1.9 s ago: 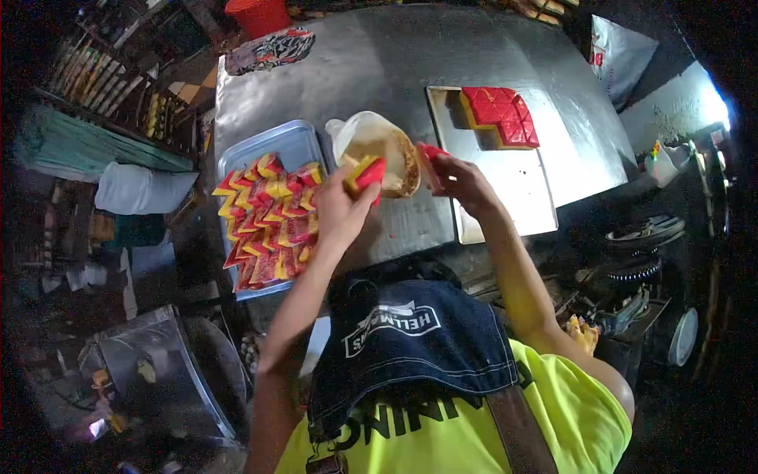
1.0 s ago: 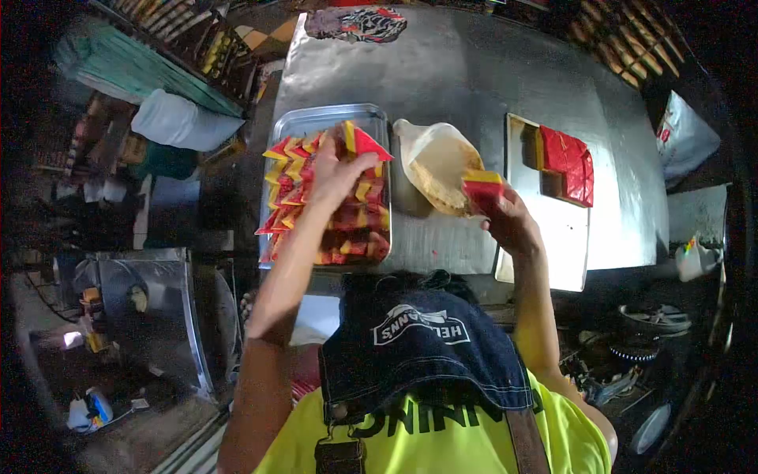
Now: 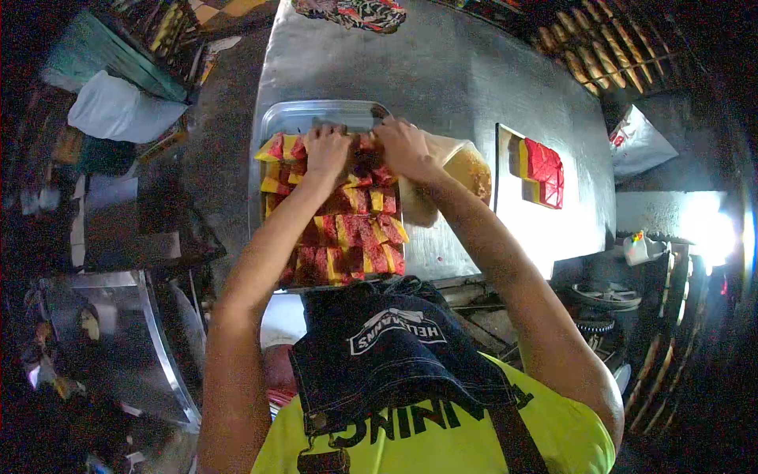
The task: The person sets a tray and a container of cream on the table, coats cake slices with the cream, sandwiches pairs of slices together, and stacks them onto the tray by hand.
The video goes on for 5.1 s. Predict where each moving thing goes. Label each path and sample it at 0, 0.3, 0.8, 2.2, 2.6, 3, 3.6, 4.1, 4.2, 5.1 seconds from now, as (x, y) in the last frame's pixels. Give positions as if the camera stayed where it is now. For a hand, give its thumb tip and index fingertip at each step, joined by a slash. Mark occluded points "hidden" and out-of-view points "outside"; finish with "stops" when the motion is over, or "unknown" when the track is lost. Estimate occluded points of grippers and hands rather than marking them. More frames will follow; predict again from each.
red and yellow cake slice: hidden hidden hidden (540, 186) (460, 200) (370, 231) (480, 206) (460, 177) (468, 183) (275, 124)
red and yellow cake slice: hidden hidden hidden (552, 194) (501, 209) (448, 183) (517, 218) (525, 255) (525, 246) (294, 121)
left hand: (341, 147)/(346, 141) (340, 150)/(343, 147) (464, 168)/(464, 143) (549, 187)/(542, 185) (463, 201)/(462, 190) (367, 242)/(362, 215) (490, 223)/(477, 194) (468, 192)/(455, 175) (476, 198)/(461, 170) (273, 130)/(260, 105)
right hand: (388, 145)/(382, 133) (386, 153)/(377, 139) (510, 187)/(513, 178) (558, 197)/(545, 201) (517, 213)/(504, 205) (443, 196)/(466, 173) (528, 225)/(513, 215) (540, 258)/(525, 253) (539, 250)/(522, 245) (308, 125)/(291, 102)

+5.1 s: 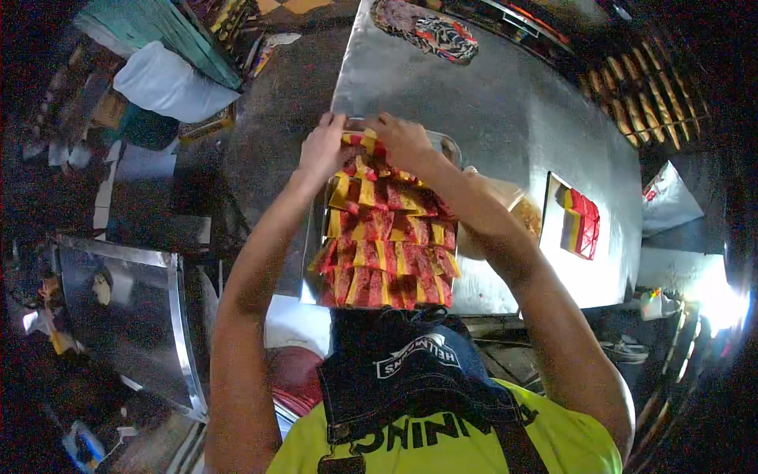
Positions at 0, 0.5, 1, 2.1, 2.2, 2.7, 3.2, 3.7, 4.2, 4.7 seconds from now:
red and yellow cake slice: hidden hidden hidden (591, 239) (587, 241) (483, 248) (528, 262) (512, 230) (471, 179) (403, 146)
red and yellow cake slice: hidden hidden hidden (597, 241) (590, 242) (535, 232) (540, 239) (575, 293) (547, 242) (424, 149)
left hand: (349, 146)/(340, 118) (333, 139)/(344, 124) (533, 189)/(536, 159) (587, 247)/(601, 223) (580, 257)/(596, 226) (491, 259)/(481, 238) (532, 272)/(525, 248) (515, 229)/(510, 222) (475, 186)/(469, 162) (395, 140)/(399, 128)
right hand: (387, 149)/(373, 122) (380, 148)/(377, 134) (526, 241)/(528, 230) (599, 250)/(589, 243) (593, 248)/(583, 238) (531, 241)/(534, 232) (550, 242)/(544, 231) (586, 294)/(575, 287) (559, 238)/(544, 222) (433, 151)/(431, 131)

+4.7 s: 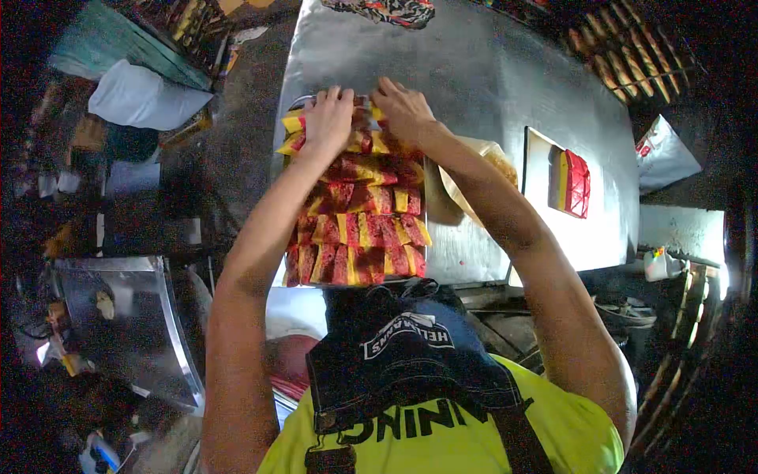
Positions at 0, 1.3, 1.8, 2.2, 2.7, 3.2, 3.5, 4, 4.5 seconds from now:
red and yellow cake slice: hidden hidden (575, 203) (575, 205) (521, 235) (409, 256) (431, 267) (431, 283) (347, 254)
red and yellow cake slice: hidden hidden (586, 210) (589, 217) (553, 218) (471, 184) (479, 186) (534, 217) (417, 108)
left hand: (342, 109)/(345, 96) (556, 210)/(557, 196) (580, 199)/(565, 202) (581, 206)/(574, 206) (521, 235)/(520, 218) (392, 265)/(404, 245) (419, 281)/(422, 255) (422, 298)/(420, 273) (337, 268)/(331, 242)
right hand: (385, 114)/(379, 94) (576, 220)/(568, 218) (589, 208)/(582, 217) (592, 216)/(584, 221) (559, 223)/(551, 212) (467, 195)/(484, 171) (476, 196)/(493, 172) (539, 222)/(525, 195) (404, 116)/(433, 101)

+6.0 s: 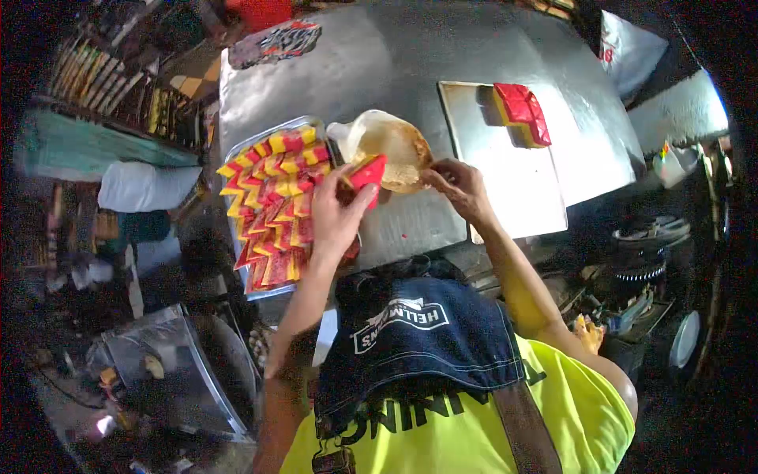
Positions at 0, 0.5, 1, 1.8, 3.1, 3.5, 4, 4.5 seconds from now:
red and yellow cake slice: (367, 175) (389, 149) (433, 189) (592, 279) (494, 205) stops
red and yellow cake slice: hidden hidden hidden hidden (539, 128) (549, 142) (380, 202) (297, 232)
red and yellow cake slice: hidden hidden hidden hidden (541, 135) (556, 146) (424, 167) (374, 160)
left hand: (370, 186)/(351, 169) (404, 163)/(384, 152) (421, 188)/(445, 158) (607, 242)/(632, 239) (539, 131)/(533, 137) (553, 141)/(544, 135) (375, 205)/(362, 189) (295, 238)/(284, 223)
right hand: (428, 173)/(429, 172) (489, 213)/(486, 214) (485, 203)/(484, 204) (524, 234)/(522, 234) (538, 136)/(537, 143) (557, 151)/(554, 148) (431, 175)/(430, 157) (380, 167)/(381, 153)

